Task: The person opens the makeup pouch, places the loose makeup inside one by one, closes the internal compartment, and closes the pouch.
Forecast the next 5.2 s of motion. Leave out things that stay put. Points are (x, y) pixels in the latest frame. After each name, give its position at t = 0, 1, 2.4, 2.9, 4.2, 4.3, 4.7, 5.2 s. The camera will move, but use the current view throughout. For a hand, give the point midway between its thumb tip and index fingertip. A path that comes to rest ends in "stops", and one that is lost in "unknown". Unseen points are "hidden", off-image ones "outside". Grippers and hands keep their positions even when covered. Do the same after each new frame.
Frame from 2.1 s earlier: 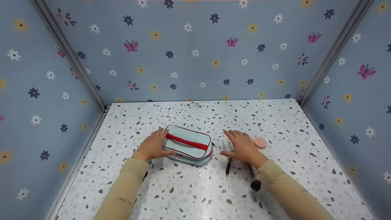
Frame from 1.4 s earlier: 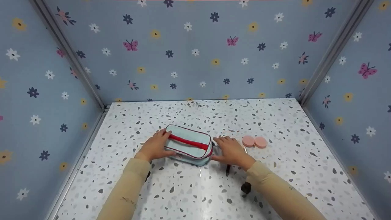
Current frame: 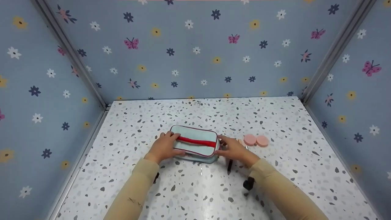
right hand: (211, 140) (213, 134) (215, 134) (218, 134) (219, 147) stops

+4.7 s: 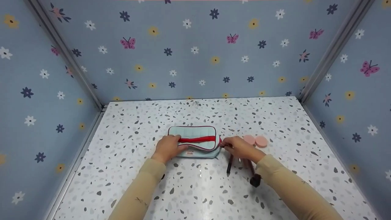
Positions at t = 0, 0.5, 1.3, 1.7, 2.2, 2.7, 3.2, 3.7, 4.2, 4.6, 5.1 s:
right hand: (219, 146) (216, 147) (208, 150) (202, 152) (197, 152) (194, 153) (188, 153) (194, 145) (203, 138) stops

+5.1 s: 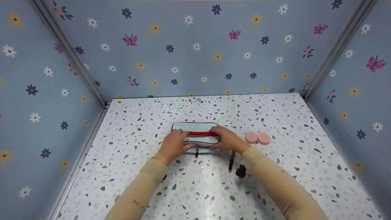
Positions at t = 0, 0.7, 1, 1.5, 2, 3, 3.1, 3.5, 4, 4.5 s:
left hand: (186, 138) (192, 143) (193, 146) (191, 146) (191, 144) (184, 144) (182, 144) (175, 144) (167, 144) (159, 141)

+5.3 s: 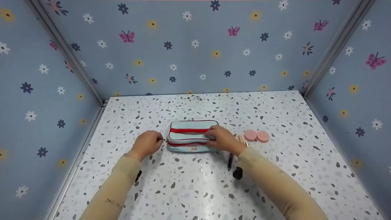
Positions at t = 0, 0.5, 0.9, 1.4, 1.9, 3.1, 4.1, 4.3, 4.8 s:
left hand: (158, 138) (157, 138) (157, 137) (157, 132) (158, 130) (159, 128) (168, 123) (169, 122) (166, 123)
right hand: (201, 137) (200, 137) (201, 139) (202, 140) (202, 141) (199, 142) (201, 145) stops

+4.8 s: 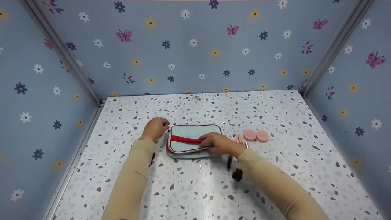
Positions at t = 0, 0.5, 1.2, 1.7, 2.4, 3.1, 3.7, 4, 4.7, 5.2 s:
left hand: (165, 123) (163, 129) (169, 134) (172, 140) (172, 137) (173, 133) (169, 130) (167, 126) (168, 118) (165, 114)
right hand: (201, 145) (204, 143) (210, 139) (212, 139) (212, 136) (211, 131) (211, 126) (212, 123) (214, 121) (217, 119)

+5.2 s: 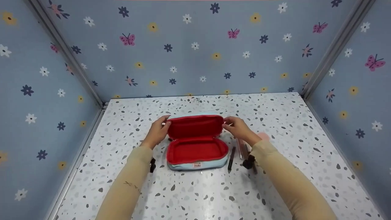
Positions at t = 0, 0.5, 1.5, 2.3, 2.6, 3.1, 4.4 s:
brown makeup brush with silver tip: (251, 159) (251, 159) (251, 159) (252, 159) (254, 159) (254, 154) (232, 135)
right hand: (218, 121) (230, 123) (242, 142) (244, 149) (243, 150) (244, 145) (219, 127)

